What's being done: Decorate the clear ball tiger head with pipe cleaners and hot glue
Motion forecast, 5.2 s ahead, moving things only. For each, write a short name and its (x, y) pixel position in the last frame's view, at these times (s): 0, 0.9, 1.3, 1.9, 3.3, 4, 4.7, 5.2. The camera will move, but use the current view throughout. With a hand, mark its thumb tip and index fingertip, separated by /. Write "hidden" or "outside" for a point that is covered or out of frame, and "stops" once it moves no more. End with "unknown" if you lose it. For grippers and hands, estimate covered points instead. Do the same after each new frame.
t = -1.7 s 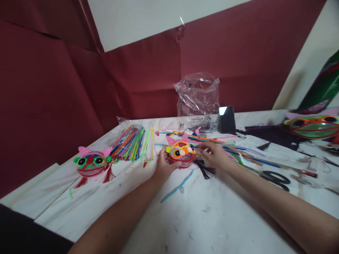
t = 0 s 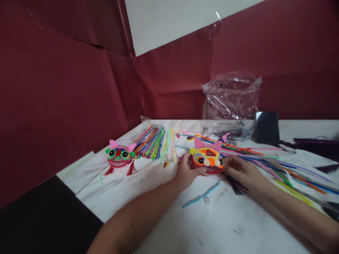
orange-faced clear ball tiger head: (208, 159) (204, 158) (204, 158) (200, 155) (191, 154) stops
bunch of loose colorful pipe cleaners: (257, 156) (257, 156) (257, 156) (257, 156) (250, 143) (238, 153) (236, 148) (247, 152)
dark blue pipe cleaner: hidden hidden hidden hidden (276, 165) (264, 174) stops
left hand: (207, 170)/(196, 156) (156, 134)/(156, 130) (154, 138)/(152, 133) (198, 170)/(198, 152) (192, 163)/(191, 149) stops
right hand: (220, 166)/(223, 167) (222, 166)/(221, 166) (222, 167)/(221, 166) (215, 172)/(209, 163) (266, 130)/(264, 137) (240, 157)/(236, 158) (225, 146)/(226, 142) (240, 144)/(239, 141)

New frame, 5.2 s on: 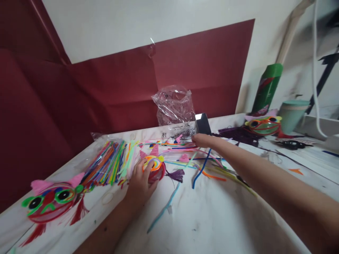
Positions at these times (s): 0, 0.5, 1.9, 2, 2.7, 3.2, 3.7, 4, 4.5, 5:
orange-faced clear ball tiger head: (154, 168) (155, 169) (157, 168) (157, 167) (157, 163) (167, 173) (172, 177) (174, 178) (174, 179) (170, 176)
short orange pipe cleaner piece: hidden hidden hidden hidden (176, 159) (182, 166) (187, 184) (181, 183) (179, 187) (181, 195)
bunch of loose colorful pipe cleaners: (196, 151) (195, 152) (198, 153) (198, 153) (207, 155) stops
left hand: (154, 177)/(153, 163) (155, 178)/(155, 164) (157, 179)/(156, 164) (156, 178)/(152, 162) (158, 175)/(145, 159) (171, 187)/(158, 163) (174, 188)/(165, 165) (175, 187)/(167, 166) (170, 182)/(166, 168) (178, 194)/(177, 202)

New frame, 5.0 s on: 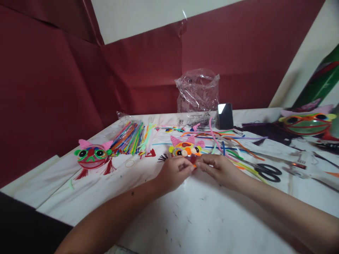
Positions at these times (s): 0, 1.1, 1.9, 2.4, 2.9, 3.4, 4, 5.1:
orange-faced clear ball tiger head: (186, 150) (186, 150) (188, 155) (188, 154) (188, 154) (188, 157) stops
short orange pipe cleaner piece: (194, 167) (191, 167) (194, 159) (195, 157) (195, 159) (195, 166) stops
left hand: (191, 166)/(190, 172) (188, 162)/(187, 166) (189, 158)/(177, 142) (192, 160)/(182, 145) (190, 158)/(181, 144) (190, 166)/(180, 148) (190, 166)/(181, 148) (186, 174)/(174, 134)
right hand: (195, 164)/(199, 173) (196, 167)/(198, 173) (199, 161)/(199, 166) (198, 162)/(199, 167) (203, 156)/(203, 158) (204, 157)/(205, 162) (198, 167)/(199, 173) (197, 171)/(201, 176)

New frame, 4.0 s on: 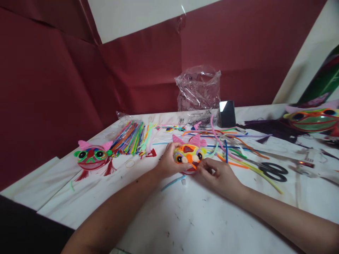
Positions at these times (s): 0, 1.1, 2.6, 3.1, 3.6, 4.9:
orange-faced clear ball tiger head: (188, 157) (189, 157) (188, 155) (188, 154) (186, 152) (180, 146)
short orange pipe cleaner piece: (194, 167) (195, 167) (194, 165) (193, 165) (215, 137) hidden
left hand: (191, 166)/(182, 147) (187, 174)/(174, 133) (191, 172)/(182, 144) (192, 171)/(184, 148) (186, 164)/(180, 146) (181, 154)/(175, 142)
right hand: (199, 167)/(201, 173) (198, 171)/(203, 176) (197, 169)/(200, 173) (197, 169)/(201, 173) (216, 147)/(218, 151) (223, 145)/(226, 149)

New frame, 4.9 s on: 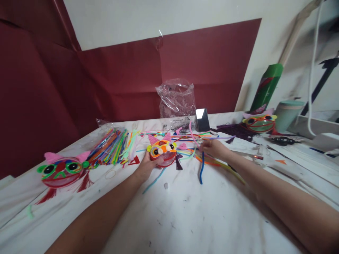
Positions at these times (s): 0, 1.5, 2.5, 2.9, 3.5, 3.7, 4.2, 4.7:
orange-faced clear ball tiger head: (163, 152) (166, 156) (166, 158) (170, 157) (167, 158) (172, 159) stops
left hand: (163, 160)/(157, 148) (169, 165)/(162, 150) (172, 169)/(166, 151) (160, 155)/(158, 146) (165, 174)/(162, 152) (169, 175)/(165, 154) (169, 181)/(166, 155) unknown
right hand: (200, 148)/(203, 151) (200, 138)/(201, 139) (181, 167)/(180, 153) (181, 163)/(182, 149) (176, 169)/(175, 150) (179, 172)/(173, 158) stops

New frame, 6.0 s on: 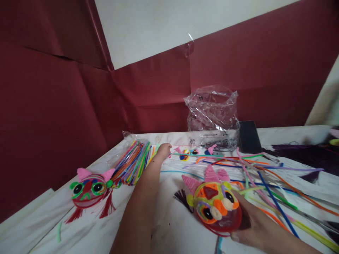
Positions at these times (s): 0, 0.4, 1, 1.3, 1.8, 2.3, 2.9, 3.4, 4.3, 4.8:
orange-faced clear ball tiger head: (216, 205) (216, 204) (225, 217) (225, 217) (225, 217) (220, 198) (230, 207) (234, 208) (233, 210) (236, 211)
short peach pipe cleaner piece: hidden hidden (201, 198) (240, 251) outside (231, 208) (235, 213) (236, 214) (237, 217) (234, 216)
left hand: (173, 149)/(171, 147) (178, 150)/(176, 147) (197, 197)/(200, 191) outside/(236, 249) (230, 247)/outside (227, 219)/(212, 178) (232, 218)/(227, 188) (236, 217)/(232, 190) (235, 216)/(230, 190) (224, 200)/(222, 183)
right hand: (231, 230)/(218, 189) (231, 232)/(215, 188) (251, 201)/(240, 193) outside outside (240, 213)/(233, 212) (243, 219)/(242, 221) (242, 221)/(246, 227) (246, 216)/(247, 203) (240, 214)/(238, 191)

